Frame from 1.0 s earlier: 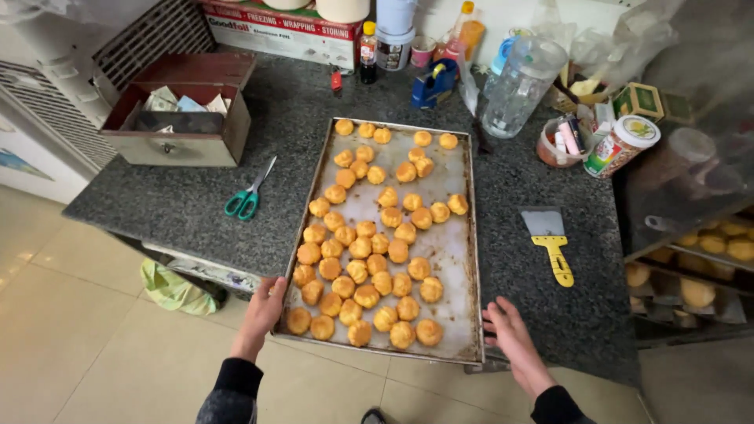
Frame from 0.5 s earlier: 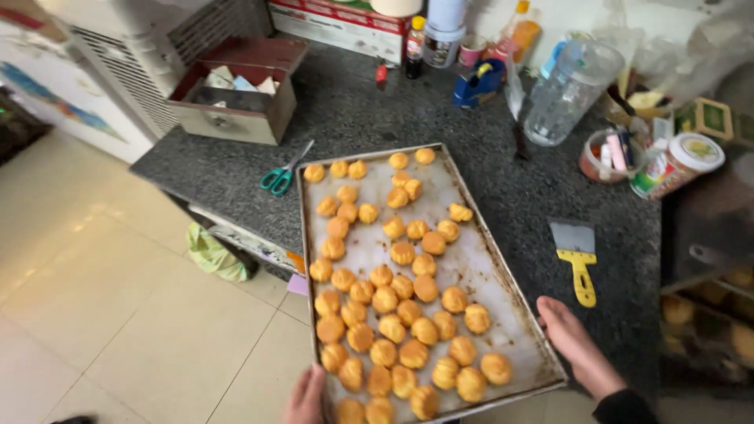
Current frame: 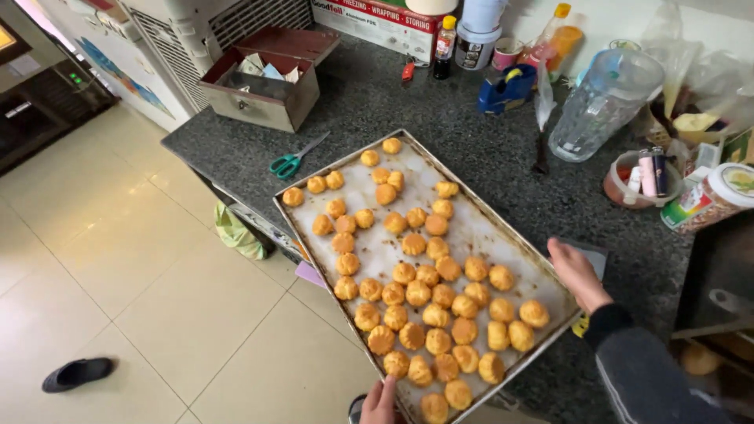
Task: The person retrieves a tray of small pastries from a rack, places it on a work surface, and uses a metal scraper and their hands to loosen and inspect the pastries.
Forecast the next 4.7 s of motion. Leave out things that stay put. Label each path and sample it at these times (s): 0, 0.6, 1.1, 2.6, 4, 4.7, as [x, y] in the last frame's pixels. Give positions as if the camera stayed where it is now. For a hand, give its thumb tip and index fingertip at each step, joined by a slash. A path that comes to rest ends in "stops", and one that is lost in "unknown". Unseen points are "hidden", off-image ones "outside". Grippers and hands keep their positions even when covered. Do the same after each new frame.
metal baking tray of small pastries: [424, 269] [429, 258] [425, 242] stops
green-handled scissors: [298, 157] [298, 157] [298, 157] [290, 152] [311, 250] [172, 377]
left hand: [393, 375]/[391, 379] [472, 351]/[464, 368] [442, 344]/[437, 354] [283, 186]/[284, 161] [289, 265]/[321, 257] outside/[206, 370]
right hand: [551, 240]/[547, 253] [538, 196]/[539, 200] [533, 195]/[539, 188] [416, 168]/[421, 166] [313, 238]/[313, 242] [188, 355]/[189, 345]

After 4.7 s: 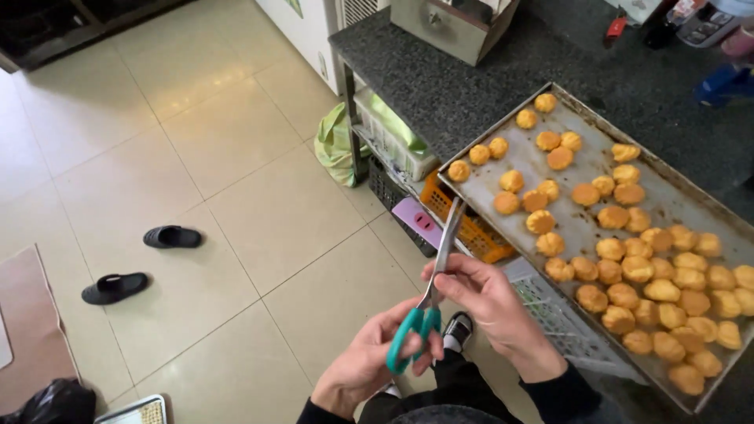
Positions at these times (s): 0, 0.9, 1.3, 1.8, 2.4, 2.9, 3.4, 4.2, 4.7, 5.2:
green-handled scissors: [429, 297] [379, 324] [362, 314] [441, 290] [538, 294] [607, 319] [634, 324] outside outside outside
left hand: [422, 339]/[444, 299] [368, 345]/[359, 316] [380, 333]/[353, 305] [438, 317]/[424, 285] [513, 316]/[495, 284] [564, 340]/[546, 303] [590, 344]/[575, 304] outside/[447, 395] unknown
right hand: [435, 280]/[426, 269] [404, 302]/[404, 315] [412, 307]/[409, 305] [606, 354]/[593, 346] outside outside outside [735, 336]/[723, 345] [712, 344]/[712, 328] [544, 328]/[538, 310]

